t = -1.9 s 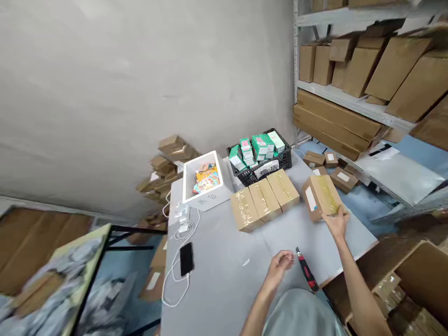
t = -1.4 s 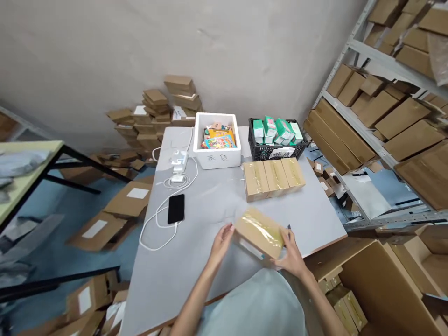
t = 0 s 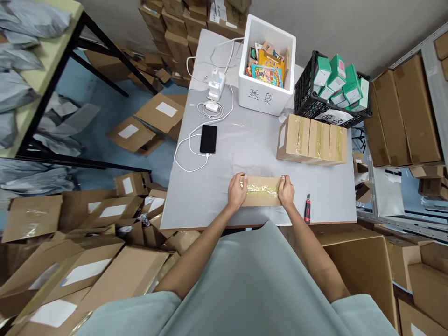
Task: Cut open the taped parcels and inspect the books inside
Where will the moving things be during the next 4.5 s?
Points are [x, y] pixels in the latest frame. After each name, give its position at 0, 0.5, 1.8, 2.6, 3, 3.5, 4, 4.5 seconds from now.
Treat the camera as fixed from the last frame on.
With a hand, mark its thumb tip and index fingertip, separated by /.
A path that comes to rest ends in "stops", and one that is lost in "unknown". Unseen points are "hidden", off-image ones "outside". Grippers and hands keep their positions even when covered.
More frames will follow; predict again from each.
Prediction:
left hand: [246, 177]/[247, 174] [246, 176]/[247, 175] [245, 177]/[247, 175] [215, 144]/[196, 133] [215, 141]/[198, 130] [217, 149]/[198, 138] [222, 144]/[208, 129] [238, 181]/[231, 171]

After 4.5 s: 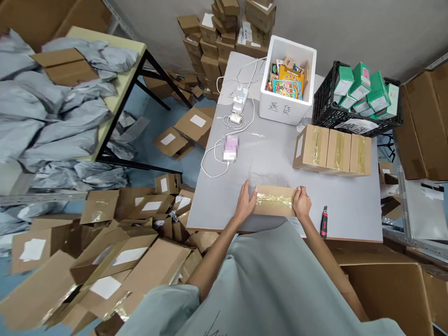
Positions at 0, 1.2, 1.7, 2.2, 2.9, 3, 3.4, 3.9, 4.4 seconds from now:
left hand: [256, 189]/[249, 178] [255, 194]/[256, 188] [237, 171]/[238, 167] [236, 165]/[238, 159] [238, 178]/[239, 172] [245, 193]/[246, 185] [250, 189]/[252, 182] [248, 145]/[242, 137] [246, 145]/[241, 139]

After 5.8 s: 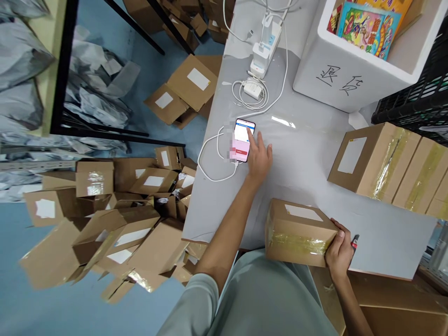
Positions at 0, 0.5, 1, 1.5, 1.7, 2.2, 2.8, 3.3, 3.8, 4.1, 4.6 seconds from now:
taped cardboard parcel with white labels: [299, 232] [299, 233] [299, 233] [303, 236] [305, 232] [300, 244] [300, 232] [307, 247] [305, 238] stops
left hand: [273, 143]/[262, 131] [272, 152]/[262, 141] [274, 168]/[270, 156] [271, 229]/[270, 214] [277, 234]/[275, 218] [276, 242]/[271, 221] [272, 236]/[266, 218] [275, 253]/[271, 232] [276, 234]/[274, 225] [267, 232]/[264, 216] [273, 246]/[273, 228]
right hand: [342, 233]/[334, 221] [342, 233]/[334, 220] [342, 232]/[334, 221] [348, 230]/[337, 216] [349, 240]/[335, 222] [339, 261]/[331, 239] [340, 262]/[322, 239] [342, 276]/[336, 250] [340, 253]/[331, 237] [347, 255]/[333, 236] [331, 262]/[328, 245]

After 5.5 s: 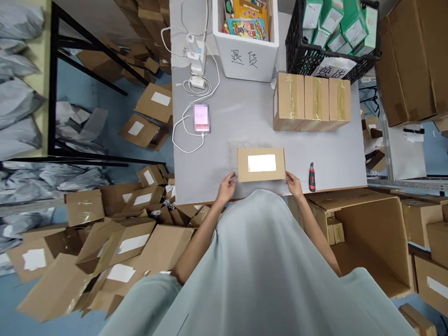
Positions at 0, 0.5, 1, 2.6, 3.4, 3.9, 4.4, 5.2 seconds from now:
taped cardboard parcel with white labels: [261, 164] [262, 169] [261, 168] [258, 168] [257, 168] [254, 170] [244, 172] [253, 174]
left hand: [237, 179]/[236, 172] [238, 172]/[237, 168] [239, 169]/[238, 168] [244, 167]/[241, 162] [229, 158]/[231, 151] [237, 165]/[235, 160] [228, 166]/[219, 156] [247, 182]/[235, 160]
right hand: [284, 175]/[283, 171] [286, 168]/[285, 167] [282, 164]/[282, 168] [280, 164]/[276, 163] [277, 174]/[281, 167] [282, 170]/[280, 169] [265, 174]/[263, 169] [275, 170]/[272, 171]

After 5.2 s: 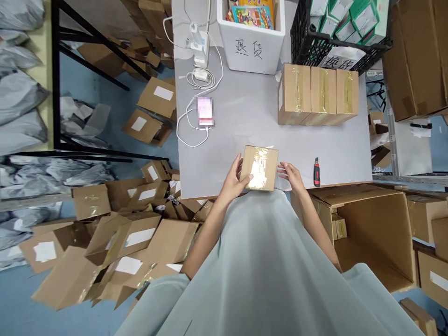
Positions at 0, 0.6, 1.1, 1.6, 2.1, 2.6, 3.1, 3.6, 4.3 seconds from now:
taped cardboard parcel with white labels: [259, 168] [249, 160] [261, 162] [252, 162] [262, 157] [268, 155] [270, 157] [268, 166] [277, 153]
left hand: [254, 175]/[241, 153] [225, 168]/[225, 160] [244, 166]/[245, 165] [232, 166]/[224, 156] [255, 164]/[250, 150] [260, 164]/[254, 150] [260, 162]/[257, 148] [264, 152]/[264, 148] [259, 147]/[256, 141]
right hand: [281, 164]/[277, 165] [272, 165]/[271, 164] [280, 166]/[281, 161] [278, 164]/[274, 165] [277, 163]/[278, 159] [283, 162]/[283, 160] [286, 160]/[283, 159] [279, 160]/[281, 167] [298, 159]/[300, 157]

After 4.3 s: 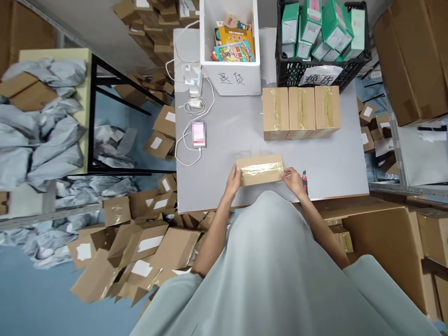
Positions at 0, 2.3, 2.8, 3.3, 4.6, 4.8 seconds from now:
red and black utility knife: [305, 182] [305, 182] [302, 179] [292, 160] [251, 175] [249, 176]
taped cardboard parcel: [276, 112] [295, 108] stops
taped cardboard parcel: [302, 110] [324, 109] [324, 104] stops
taped cardboard parcel: [327, 109] [351, 108] [349, 103] stops
left hand: [239, 167]/[240, 160] [285, 125]/[279, 121] [244, 165]/[227, 160] [245, 172]/[241, 164] [245, 183]/[245, 168] [246, 183]/[246, 167]
right hand: [282, 175]/[284, 173] [342, 125]/[353, 126] [297, 185]/[299, 182] [289, 158]/[288, 161] [250, 179]/[261, 176] [248, 180]/[260, 175]

